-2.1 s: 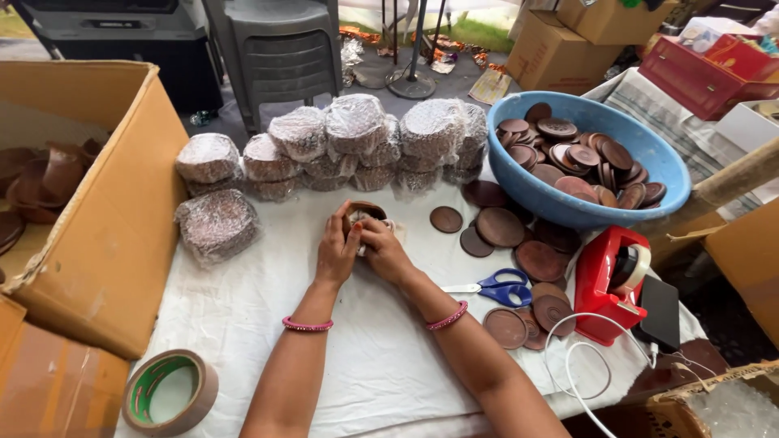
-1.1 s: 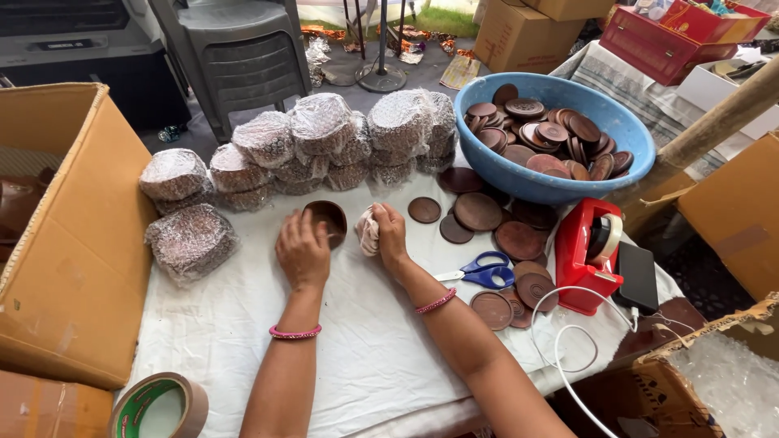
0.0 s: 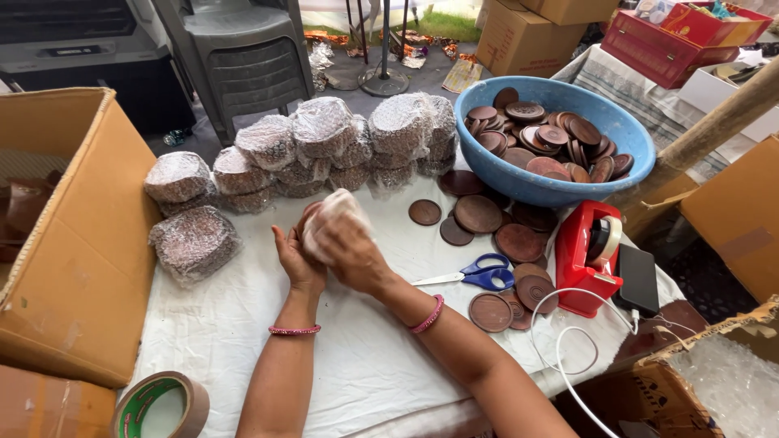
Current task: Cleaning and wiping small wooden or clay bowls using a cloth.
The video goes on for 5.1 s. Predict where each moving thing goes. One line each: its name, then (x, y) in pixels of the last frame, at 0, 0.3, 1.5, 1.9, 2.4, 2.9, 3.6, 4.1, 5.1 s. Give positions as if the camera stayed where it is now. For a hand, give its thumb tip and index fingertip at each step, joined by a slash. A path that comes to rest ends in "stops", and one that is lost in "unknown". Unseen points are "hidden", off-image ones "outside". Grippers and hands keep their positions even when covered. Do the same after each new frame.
small brown bowl: (316, 232) (327, 246) (309, 241) (316, 241) (328, 244) (332, 238) (330, 226) (320, 226) (337, 228)
white wiping cloth: (333, 217) (339, 222) (333, 219) (331, 220) (356, 219) (357, 236) (354, 244) (326, 237) (354, 239)
left hand: (270, 226)/(309, 213) (276, 227)/(313, 235) (266, 226)/(313, 213) (283, 224)/(322, 218) (298, 220)/(315, 233) (307, 221)/(330, 211) (317, 226)/(318, 204) (288, 219)/(323, 213) (350, 238)/(322, 201)
right hand: (325, 253)/(319, 228) (336, 207)/(337, 202) (313, 264)/(301, 250) (323, 241)/(321, 213) (364, 208)/(361, 194) (330, 232)/(335, 231) (330, 245)/(338, 235) (310, 275)/(315, 238) (370, 202)/(337, 216)

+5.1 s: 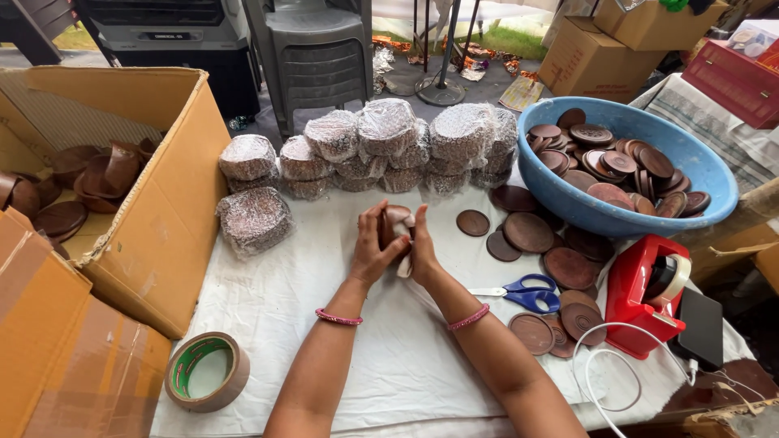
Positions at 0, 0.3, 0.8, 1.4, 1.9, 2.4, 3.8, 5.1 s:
small brown bowl: (394, 227) (381, 227) (401, 231) (378, 225) (387, 234) (374, 227) (379, 237) (382, 229)
white wiping cloth: (407, 241) (377, 235) (411, 236) (378, 237) (400, 237) (381, 232) (387, 217) (409, 223)
left hand: (406, 239)/(383, 200) (350, 214)/(379, 213) (408, 239)/(394, 202) (350, 216)/(370, 210) (384, 227)/(376, 198) (345, 215)/(372, 207) (367, 221)/(378, 204) (363, 219)/(387, 215)
right hand: (428, 207)/(392, 217) (360, 272)/(369, 231) (418, 211)/(398, 225) (366, 250)/(371, 238) (402, 217)/(389, 234) (391, 244)/(386, 232) (396, 241)/(389, 224) (370, 264)/(375, 233)

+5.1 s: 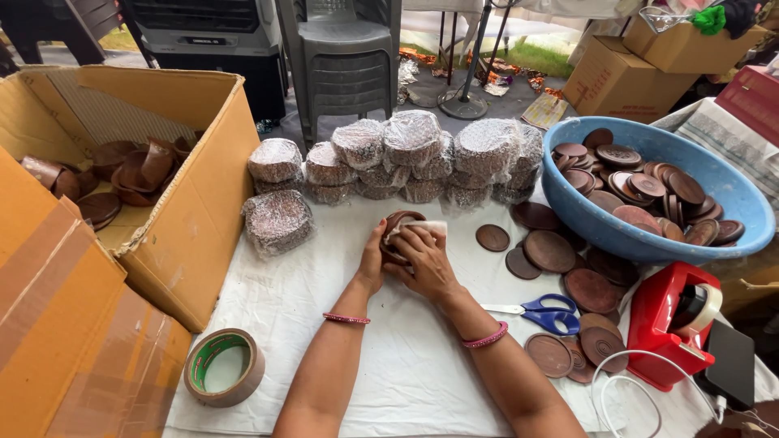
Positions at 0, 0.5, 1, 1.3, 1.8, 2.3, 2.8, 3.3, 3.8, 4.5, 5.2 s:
small brown bowl: (400, 234) (395, 241) (395, 235) (398, 231) (397, 239) (401, 235) (400, 238) (400, 236) (400, 232) (414, 248) (416, 252)
white wiping cloth: (427, 229) (416, 219) (422, 222) (419, 229) (417, 231) (432, 223) (428, 228) (422, 245) (395, 245) (426, 229) (426, 231)
left hand: (382, 222)/(406, 220) (384, 223)/(401, 209) (383, 222)/(401, 212) (373, 219)/(393, 206) (386, 230)/(395, 210) (395, 230)/(394, 206) (392, 224)/(402, 207) (393, 225)/(383, 201) (378, 220)/(395, 208) (426, 257)/(423, 224) (412, 253)/(422, 229)
right hand: (387, 267)/(394, 237) (386, 267)/(397, 232) (384, 260)/(399, 226) (387, 258)/(396, 234) (391, 269)/(401, 233) (400, 264)/(413, 223) (397, 273)/(403, 226) (427, 223)/(416, 221) (390, 272)/(390, 247) (427, 240)/(429, 217) (425, 240)/(422, 221)

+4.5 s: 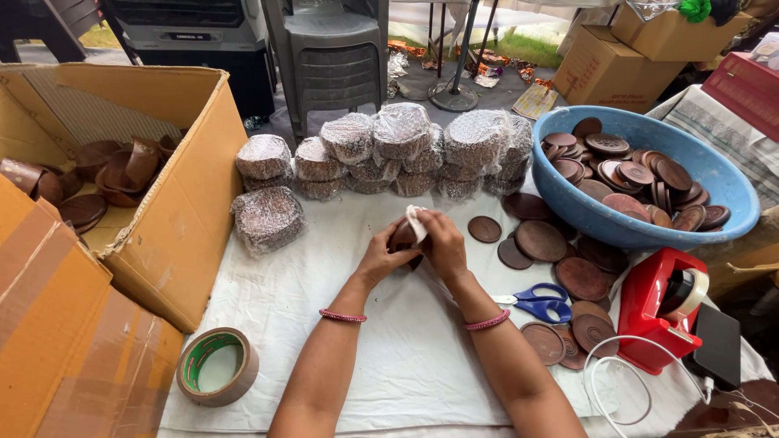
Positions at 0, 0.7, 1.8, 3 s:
small brown bowl: (405, 242) (407, 246) (409, 251) (393, 216)
white wiping cloth: (416, 223) (416, 225) (426, 217) (392, 228)
left hand: (417, 251)/(413, 218) (403, 247)/(412, 223) (422, 266)/(415, 240) (378, 219)/(381, 201)
right hand: (418, 234)/(419, 211) (415, 234)/(411, 215) (417, 235)/(405, 220) (384, 249)/(395, 219)

